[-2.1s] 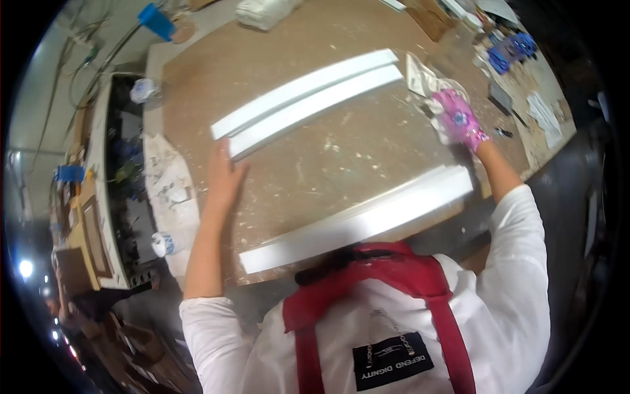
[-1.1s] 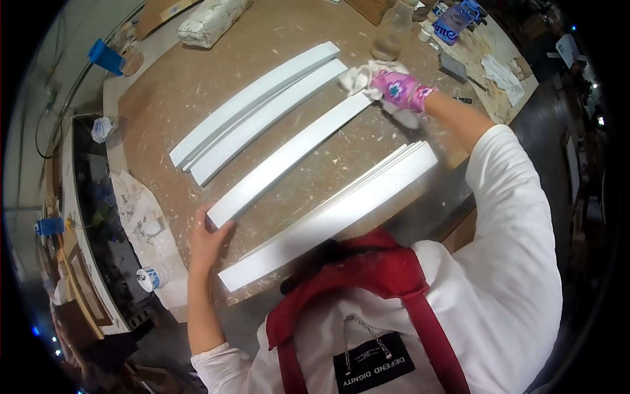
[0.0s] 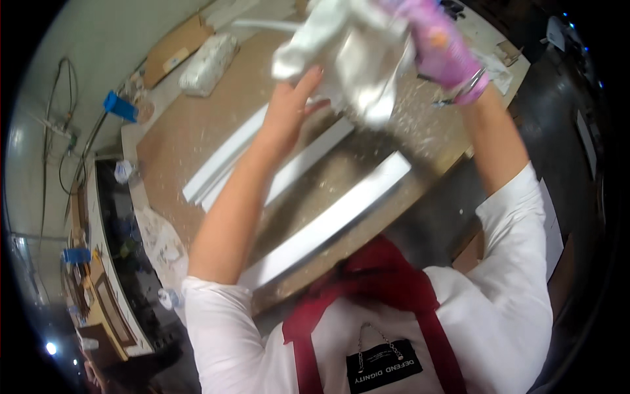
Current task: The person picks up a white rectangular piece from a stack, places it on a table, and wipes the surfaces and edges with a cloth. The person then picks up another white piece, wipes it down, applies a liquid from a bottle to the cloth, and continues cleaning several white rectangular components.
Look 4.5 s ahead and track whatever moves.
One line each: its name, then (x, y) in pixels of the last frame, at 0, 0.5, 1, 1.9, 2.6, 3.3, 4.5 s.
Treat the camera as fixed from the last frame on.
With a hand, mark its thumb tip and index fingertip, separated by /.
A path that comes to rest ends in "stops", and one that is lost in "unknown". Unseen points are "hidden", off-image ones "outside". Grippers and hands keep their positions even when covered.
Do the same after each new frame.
white wiping cloth: (345, 54) (383, 68) (378, 88) (402, 56) (374, 90) outside (418, 79)
clear plastic bottle of liquid: (361, 44) (361, 44) (361, 44) (361, 44) (361, 44) (351, 52) (367, 59)
left hand: (314, 77)/(304, 61) (291, 50)/(301, 54) (292, 37)/(290, 29) outside/(397, 10) (366, 63)/(365, 70) (356, 61)/(332, 43) (355, 64)/(381, 44)
right hand: (381, 45)/(360, 22) (435, 63)/(426, 45) (419, 67)/(411, 77) (441, 85)/(407, 84) (446, 89)/(438, 70) (395, 21)/(385, 0) (431, 84)/(422, 78)

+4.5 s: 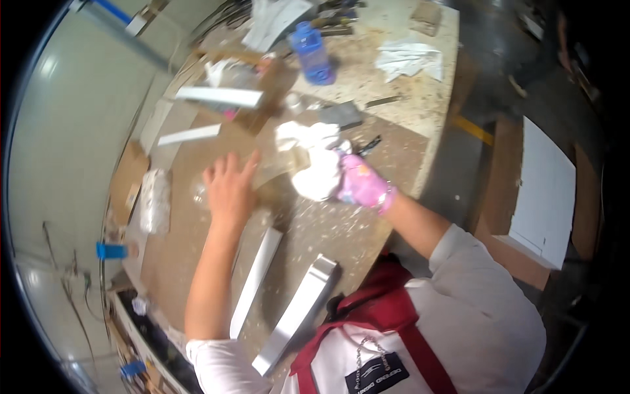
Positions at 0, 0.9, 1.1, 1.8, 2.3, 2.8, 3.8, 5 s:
white wiping cloth: (313, 161) (309, 169) (305, 169) (332, 164) (211, 286) (243, 298) (239, 278) (266, 218)
clear plastic bottle of liquid: (251, 177) (246, 189) (261, 172) (248, 146) stops
left hand: (246, 184)/(256, 151) (237, 195)/(249, 169) (257, 187)/(251, 159) (206, 282)/(201, 275) (246, 339)/(233, 332) (248, 336)/(235, 330) (262, 373)/(238, 356) (240, 352)/(220, 341)
right hand: (330, 156)/(318, 155) (324, 163)/(305, 165) (322, 162)/(303, 162) (358, 163)/(345, 162) (215, 282)/(220, 280) (248, 307)/(245, 299) (250, 289)/(245, 275) (270, 219)/(268, 204)

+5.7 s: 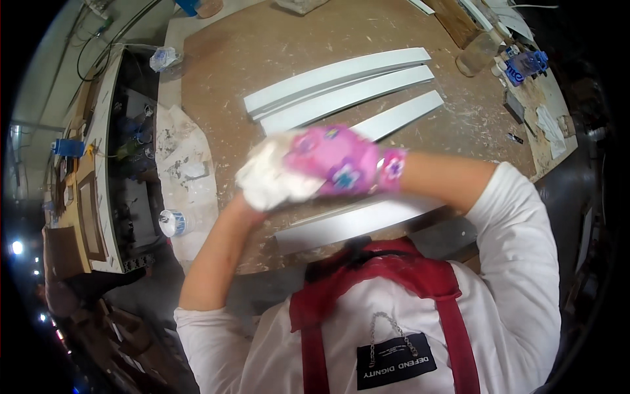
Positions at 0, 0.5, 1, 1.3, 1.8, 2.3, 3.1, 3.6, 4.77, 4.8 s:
white wiping cloth: (273, 174) (312, 151) (463, 95) (389, 109) (419, 113) (438, 101) (417, 121) (470, 94) (452, 92) (437, 103)
long white strip: (369, 132) (374, 128) (364, 138) (361, 144) (373, 149) (373, 149) (370, 152) (373, 152) (392, 137) (391, 138)
long white strip: (346, 97) (346, 97) (346, 97) (346, 97) (346, 97) (346, 97) (360, 108) stops
left hand: (292, 153)/(304, 153) (263, 166)/(278, 172) (265, 162)/(281, 179) (279, 174)/(284, 183) (281, 175)/(285, 185) (280, 176)/(284, 183) (279, 178)/(283, 182) (280, 183)/(282, 187) (365, 152)/(359, 129) (361, 158)/(357, 135)
right hand: (318, 181)/(297, 155) (339, 160)/(327, 145) (466, 102)/(465, 95) (412, 121)/(405, 113) (435, 130)/(427, 110) (440, 119)/(433, 111) (426, 125)/(422, 112) (477, 86)/(471, 77) (458, 94)/(454, 82) (445, 106)/(443, 93)

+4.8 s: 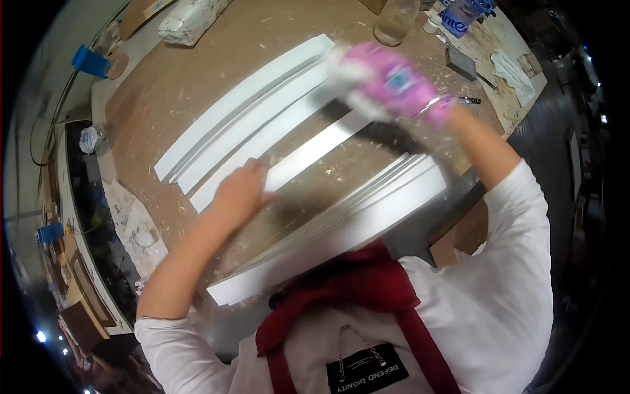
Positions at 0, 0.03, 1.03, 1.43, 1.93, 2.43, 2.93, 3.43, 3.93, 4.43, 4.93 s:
white wiping cloth: (351, 84) (334, 107) (436, 118) (444, 146) (422, 134) (422, 130) (447, 116) (324, 92) (175, 235) (367, 73) (391, 82)
long white strip: (297, 162) (298, 161) (288, 162) (298, 149) (333, 221) (334, 224) (327, 229) (332, 243) stops
long white strip: (264, 141) (264, 141) (264, 141) (264, 141) (264, 141) (264, 141) (264, 141) (264, 141) (272, 148) (265, 170) (269, 177)
left hand: (276, 185)/(264, 161) (276, 191)/(265, 167) (267, 186)/(264, 170) (262, 207)/(281, 171) (328, 255)/(343, 222) (376, 228)/(380, 185) (342, 250)/(328, 205) (196, 234)/(177, 218) (222, 225)/(207, 210) (209, 248)/(192, 232) (207, 254)/(190, 235)
right hand: (360, 83)/(352, 70) (346, 106)/(338, 90) (431, 110)/(429, 93) (437, 142)/(433, 124) (423, 145)/(417, 126) (424, 139)/(419, 123) (450, 115)/(447, 94) (342, 75)/(329, 58) (204, 221)/(196, 210) (361, 76)/(353, 69) (382, 81)/(380, 72)

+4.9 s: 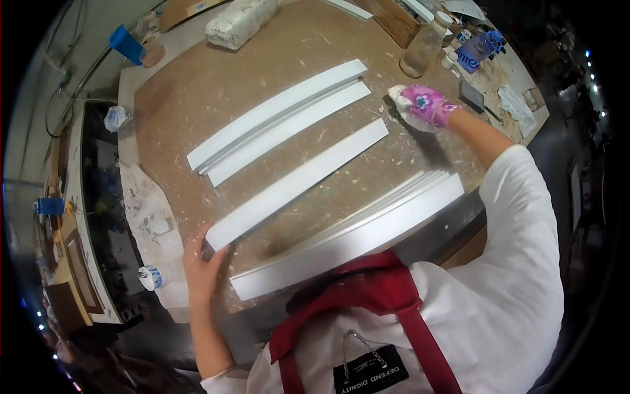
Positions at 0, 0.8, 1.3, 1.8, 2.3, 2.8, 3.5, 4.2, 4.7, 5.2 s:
white wiping cloth: (408, 108) (392, 125) (390, 123) (392, 121) (395, 118) (399, 114) stops
long white strip: (297, 181) (300, 175) (296, 176) (306, 169) (299, 174) (301, 175) (299, 177) (303, 176) (302, 174) (308, 172)
small white sanding block: (159, 227) (159, 227) (159, 227) (159, 227) (176, 189) (326, 127) (331, 135) (327, 138) (319, 137) (362, 111)
left hand: (225, 250)/(210, 230) (228, 234)/(218, 217) (229, 232)/(219, 216) (239, 228)/(227, 212) stops
right hand: (400, 107)/(398, 99) (388, 130)/(376, 112) (398, 126)/(392, 106) (191, 203)/(180, 181) (176, 186)/(172, 176) (329, 121)/(320, 113) (334, 148)/(328, 134) (335, 149)/(329, 134) (335, 139)/(329, 132) (375, 116)/(367, 107)

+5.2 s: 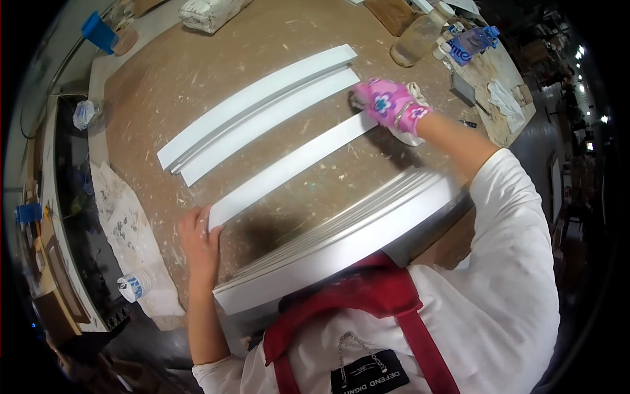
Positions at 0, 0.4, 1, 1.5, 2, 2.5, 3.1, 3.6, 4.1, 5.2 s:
white wiping cloth: (413, 113) (413, 113) (413, 113) (413, 113) (358, 111) (357, 104) (299, 142) (408, 107) (420, 128) (420, 128)
long white strip: (293, 164) (295, 164) (315, 146) (283, 169) (271, 172) (285, 169) (268, 180) (283, 164) (274, 160) (268, 162)
small white sanding block: (355, 99) (370, 92) (141, 223) (139, 234) stops
left hand: (217, 228)/(208, 207) (219, 229)/(208, 208) (226, 220)/(215, 204) (218, 229)/(204, 210) (202, 239)/(185, 217) (210, 248)/(195, 226) (195, 248)/(178, 228) (192, 241)/(177, 219) (171, 214)/(198, 234) (184, 210)/(202, 224)
right hand: (369, 106)/(360, 95) (376, 94)/(369, 82) (142, 221)/(147, 212) (369, 90)/(366, 61) (346, 128)/(339, 120) (358, 118)/(350, 105) (318, 151)/(294, 138) (406, 111)/(396, 91) (376, 107)/(363, 70) (363, 109)/(368, 105)

